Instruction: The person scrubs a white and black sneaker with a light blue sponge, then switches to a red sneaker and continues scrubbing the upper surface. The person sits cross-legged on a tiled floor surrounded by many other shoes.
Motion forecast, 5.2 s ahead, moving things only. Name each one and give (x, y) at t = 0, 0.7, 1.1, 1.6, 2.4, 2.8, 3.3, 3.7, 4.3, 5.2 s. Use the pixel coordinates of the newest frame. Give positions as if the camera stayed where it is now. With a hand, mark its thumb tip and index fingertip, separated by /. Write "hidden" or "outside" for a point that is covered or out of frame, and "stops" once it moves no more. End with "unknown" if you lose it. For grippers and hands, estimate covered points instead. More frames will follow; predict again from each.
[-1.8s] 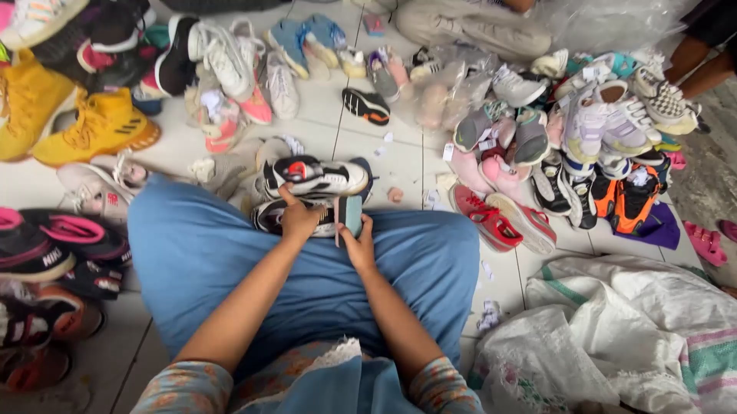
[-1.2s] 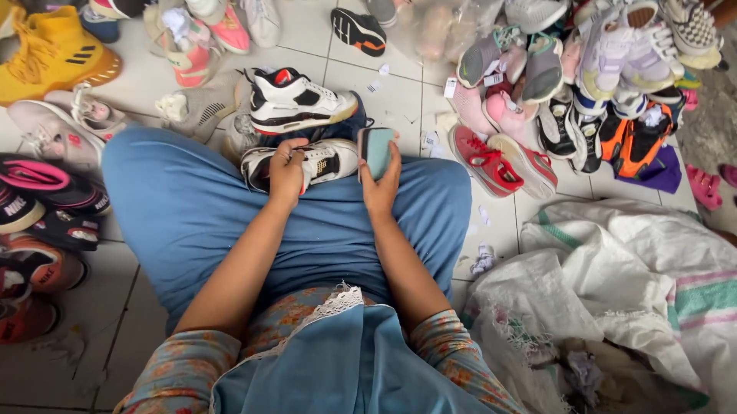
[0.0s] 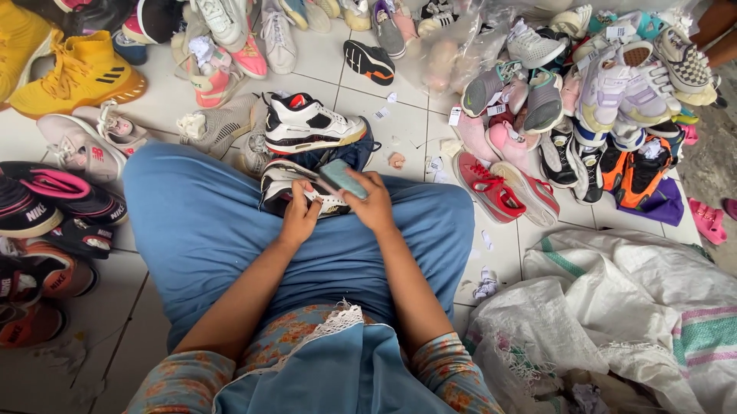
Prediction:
light blue and pink sponge: (342, 179) (342, 179) (354, 190) (346, 188) (337, 179) (367, 188) (360, 183) (367, 181) (375, 180) (335, 177)
left hand: (316, 197)/(311, 189) (318, 200)/(311, 192) (313, 195)/(304, 187) (316, 201)/(313, 197) (322, 206)/(333, 208) (316, 203)/(320, 196) (303, 184)/(300, 177) (306, 184)/(302, 178) (307, 185)/(306, 175) (316, 208)/(326, 214)
right hand: (344, 192)/(348, 168) (344, 192)/(347, 169) (351, 206)/(361, 179) (348, 199)/(355, 179) (341, 189)/(343, 168) (362, 201)/(374, 180) (354, 201)/(370, 177) (360, 197)/(377, 177) (366, 195)/(386, 176) (337, 190)/(335, 168)

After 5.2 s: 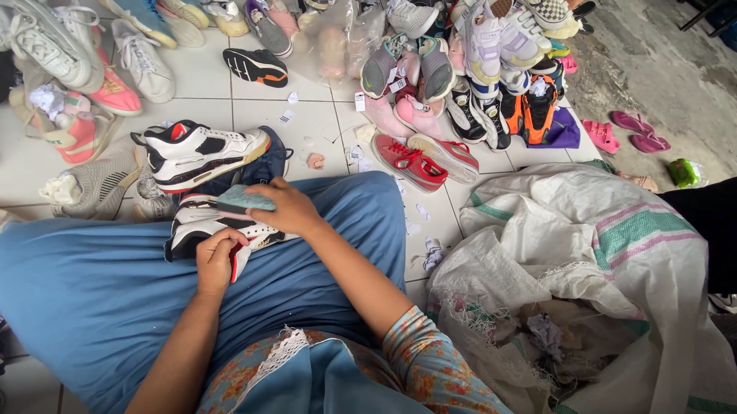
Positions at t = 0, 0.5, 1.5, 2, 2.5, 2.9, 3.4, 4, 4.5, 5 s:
light blue and pink sponge: (245, 201) (238, 204) (276, 200) (287, 195) (280, 202) (306, 201) (303, 201) (298, 201) (299, 198) (268, 208)
white and black sneaker: (226, 228) (220, 230) (230, 212) (227, 213) (230, 209) (242, 213) (245, 215) (245, 217) (241, 206) (242, 198)
left hand: (235, 240)/(249, 242) (238, 238)/(252, 240) (215, 217)/(221, 201) (211, 218)/(215, 202) (209, 219)/(214, 200) (223, 221)/(228, 201) (245, 228)/(230, 202) (260, 225)/(238, 201) (242, 230)/(239, 208) (237, 222)/(229, 209)
right hand: (251, 214)/(243, 192) (247, 215)/(234, 191) (274, 218)/(287, 193) (280, 210)/(298, 188) (275, 218)/(292, 194) (304, 209)/(304, 187) (304, 208)/(298, 193) (295, 205)/(295, 190) (294, 207)/(302, 189) (267, 226)/(275, 191)

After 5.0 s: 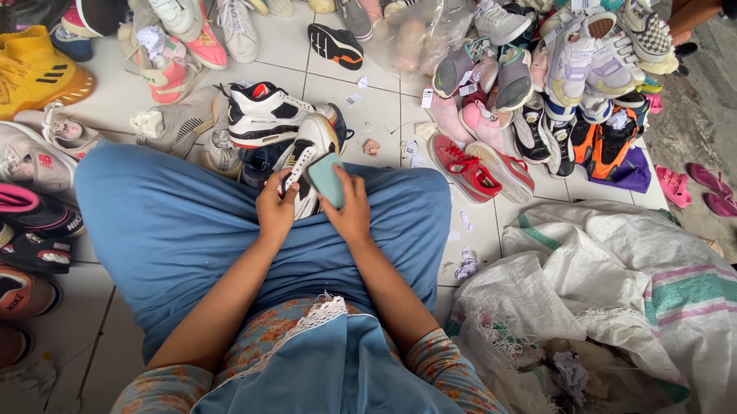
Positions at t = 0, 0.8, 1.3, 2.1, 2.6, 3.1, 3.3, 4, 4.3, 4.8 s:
light blue and pink sponge: (326, 179) (343, 173) (311, 185) (317, 182) (323, 181) (313, 183) (326, 175) (329, 176) (335, 174) (327, 178)
white and black sneaker: (303, 164) (306, 168) (302, 162) (288, 154) (281, 144) (287, 142) (292, 148) (309, 166) stops
left hand: (293, 186)/(289, 173) (292, 188)/(292, 175) (285, 186)/(285, 171) (274, 179)/(271, 164) (270, 169)/(263, 152) (274, 170)/(267, 154) (278, 172)/(273, 157) (296, 191)/(296, 175) stops
right hand: (321, 196)/(337, 165) (335, 188)/(351, 159) (308, 204)/(318, 170) (312, 200)/(327, 168) (314, 198)/(332, 167) (310, 201)/(323, 169) (318, 193)/(336, 163) (322, 192)/(336, 163) (327, 188)/(342, 160) (322, 194)/(334, 165)

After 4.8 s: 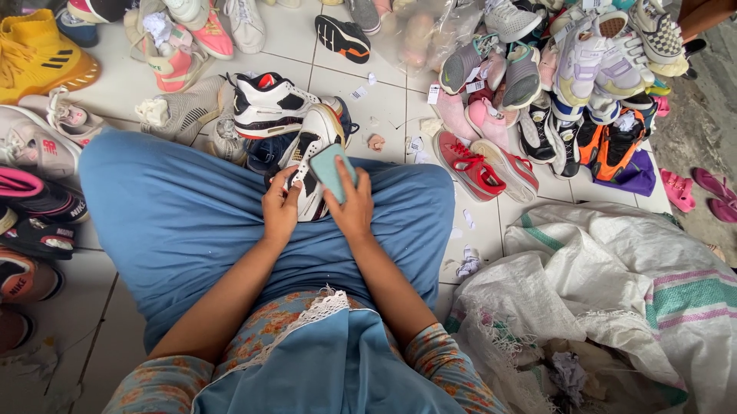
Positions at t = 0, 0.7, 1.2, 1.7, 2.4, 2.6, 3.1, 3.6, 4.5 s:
light blue and pink sponge: (332, 171) (334, 175) (325, 183) (323, 184) (319, 186) (310, 192) (328, 181) (307, 193) (356, 185)
white and black sneaker: (311, 160) (304, 160) (301, 158) (301, 157) (297, 153) (293, 146) (281, 138) (270, 127) (302, 140)
left hand: (297, 184)/(297, 168) (292, 182)/(290, 167) (289, 180)/(287, 166) (285, 177)/(283, 162) (282, 175)/(279, 160) (280, 173)/(275, 158) (268, 166)/(261, 152) (259, 154)/(249, 141) (297, 159)/(282, 140)
right hand: (326, 188)/(339, 158) (328, 191)/(340, 161) (324, 200)/(332, 168) (323, 203)/(330, 170) (321, 205)/(327, 173) (311, 210)/(315, 177) (324, 198)/(337, 168) (306, 211)/(311, 178) (365, 187)/(343, 177)

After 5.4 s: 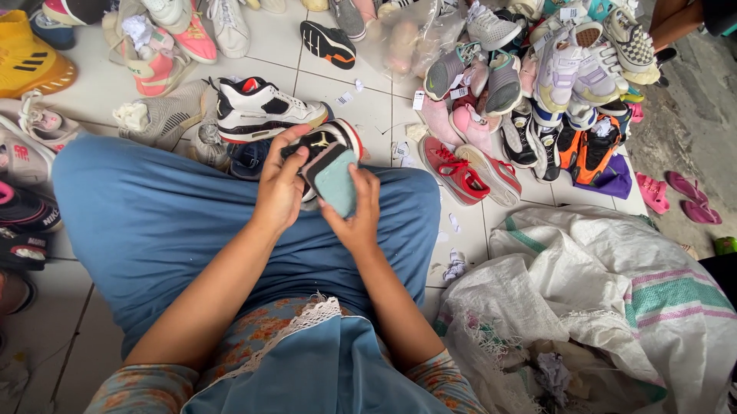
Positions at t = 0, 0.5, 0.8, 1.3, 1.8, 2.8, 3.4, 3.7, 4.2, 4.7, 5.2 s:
light blue and pink sponge: (332, 179) (329, 171) (321, 177) (300, 193) (320, 185) (317, 182) (316, 180) (308, 188) (318, 185) (294, 198) (312, 187)
white and black sneaker: (319, 155) (288, 161) (281, 159) (263, 145) (256, 135) (287, 162) (292, 165) (293, 164) (282, 165) (268, 157) (258, 149)
left hand: (302, 149)/(302, 129) (275, 148)/(265, 132) (266, 151)/(251, 134) (240, 138)/(222, 121) (221, 134)/(203, 115) (269, 162)/(263, 151) (270, 162)/(270, 156) (269, 162)/(268, 155) (256, 161)/(256, 153) (237, 154)/(234, 146) (217, 146)/(212, 134)
right hand: (321, 201)/(353, 164) (319, 187)/(345, 157) (311, 190)/(337, 161) (291, 211)/(312, 176) (311, 200)/(335, 172) (307, 197)/(331, 167) (306, 199)/(329, 167) (302, 206)/(319, 175) (311, 200)/(331, 170) (289, 214)/(304, 180) (306, 203)/(325, 175)

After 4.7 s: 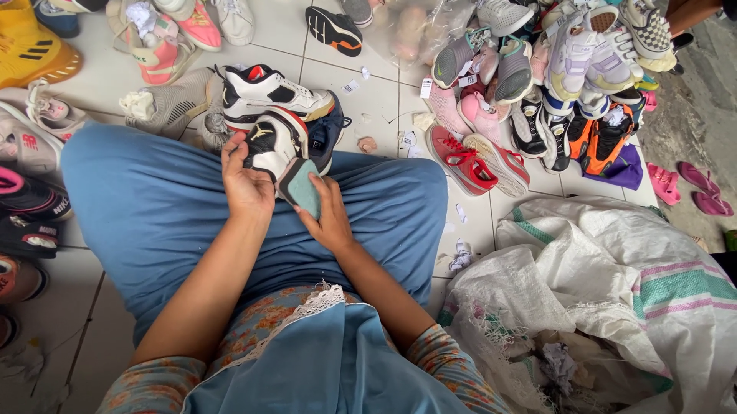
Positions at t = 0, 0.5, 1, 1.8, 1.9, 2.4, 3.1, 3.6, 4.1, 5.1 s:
light blue and pink sponge: (301, 187) (318, 177) (305, 180) (308, 181) (325, 170) (316, 168) (345, 154) (361, 137) (371, 147) (344, 162)
white and black sneaker: (274, 146) (264, 138) (264, 134) (279, 144) (279, 147) (299, 149) (313, 167) (330, 165) (327, 117) (309, 146)
white and black sneaker: (274, 97) (274, 97) (274, 97) (274, 97) (274, 97) (274, 97) (274, 97) (274, 97) (274, 97) (259, 98)
left hand: (243, 143)/(240, 136) (223, 135)/(218, 123) (210, 132)/(205, 117) (244, 148)/(242, 134) (250, 150)/(247, 137) (277, 154)/(275, 143) (349, 206)/(333, 190) (353, 218)/(352, 213) (307, 188)/(298, 191) (257, 124)/(241, 87)
right hand: (296, 204)/(311, 170) (312, 193)/(331, 165) (300, 198)/(319, 167) (303, 200)/(322, 167) (318, 186)/(340, 158) (307, 192)/(329, 158) (347, 174)/(353, 139) (358, 150)/(366, 125) (365, 152)/(381, 138) (341, 173)/(354, 150)

